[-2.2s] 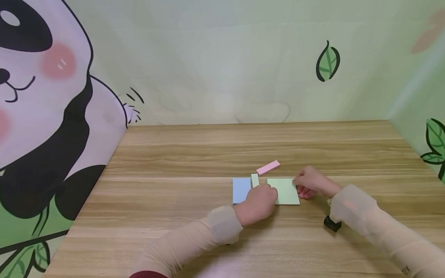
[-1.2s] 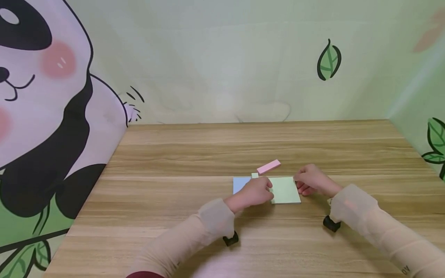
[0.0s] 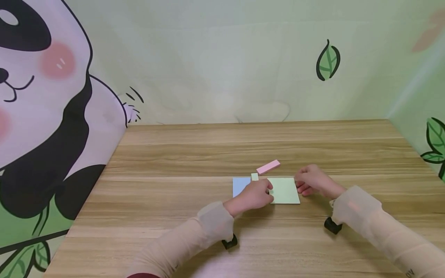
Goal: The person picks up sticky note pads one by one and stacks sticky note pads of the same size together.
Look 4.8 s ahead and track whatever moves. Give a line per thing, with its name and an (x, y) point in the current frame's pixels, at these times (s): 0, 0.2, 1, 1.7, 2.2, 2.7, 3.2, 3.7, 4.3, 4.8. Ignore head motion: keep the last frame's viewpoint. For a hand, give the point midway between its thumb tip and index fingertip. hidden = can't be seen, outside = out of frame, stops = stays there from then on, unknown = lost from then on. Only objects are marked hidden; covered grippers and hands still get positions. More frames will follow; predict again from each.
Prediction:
left hand: (265, 189) (264, 189) (249, 181) (258, 174) (260, 175) (261, 177) (261, 189) (262, 188) (242, 184) (230, 182)
right hand: (286, 176) (286, 175) (279, 174) (281, 167) (282, 168) (282, 169) (288, 176) (287, 177) (268, 177) (251, 178)

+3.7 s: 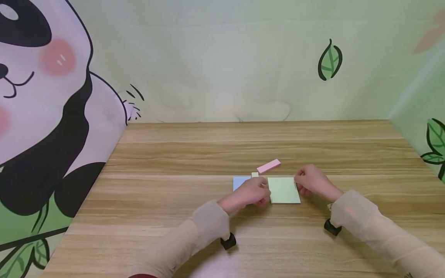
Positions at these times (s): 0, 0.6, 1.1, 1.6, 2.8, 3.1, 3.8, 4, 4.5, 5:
left hand: (262, 188) (242, 183) (230, 181) (229, 182) (230, 182) (231, 182) (233, 189) (234, 194) stops
right hand: (287, 176) (269, 177) (251, 177) (248, 183) (248, 180) (247, 180) (244, 171) (242, 170) (238, 172) (234, 173)

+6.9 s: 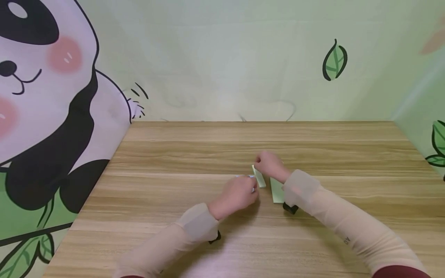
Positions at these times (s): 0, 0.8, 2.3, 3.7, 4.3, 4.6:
left hand: (249, 188) (245, 173) (249, 176) (259, 168) (260, 172) (260, 173)
right hand: (253, 165) (256, 167) (257, 162) (264, 157) stops

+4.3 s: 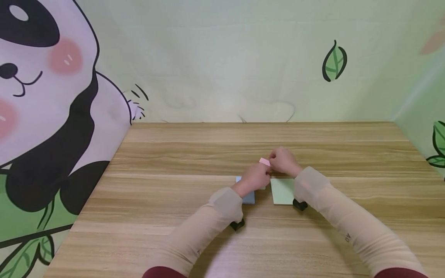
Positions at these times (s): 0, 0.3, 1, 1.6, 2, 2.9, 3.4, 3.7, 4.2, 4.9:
left hand: (260, 174) (260, 174) (263, 174) (264, 173) (264, 171) (265, 171) (261, 168) (255, 168) (248, 169) (249, 169)
right hand: (266, 161) (266, 161) (266, 161) (269, 163) (272, 162) (271, 164) (271, 160) (268, 162) (261, 168) (257, 169)

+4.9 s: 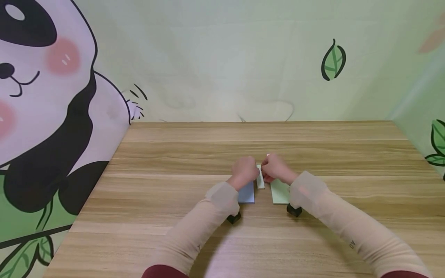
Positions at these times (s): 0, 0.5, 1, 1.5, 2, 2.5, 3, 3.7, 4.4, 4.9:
narrow pink sticky note pad: (268, 155) (268, 155) (268, 155) (268, 155) (271, 164) (271, 164) (271, 164) (271, 163) (266, 164) (262, 169)
left hand: (249, 169) (249, 169) (248, 168) (246, 167) (237, 168) (244, 169) stops
right hand: (257, 168) (257, 168) (261, 163) (266, 161) (265, 164) (264, 164) (264, 164) (264, 163) (260, 163) (257, 169)

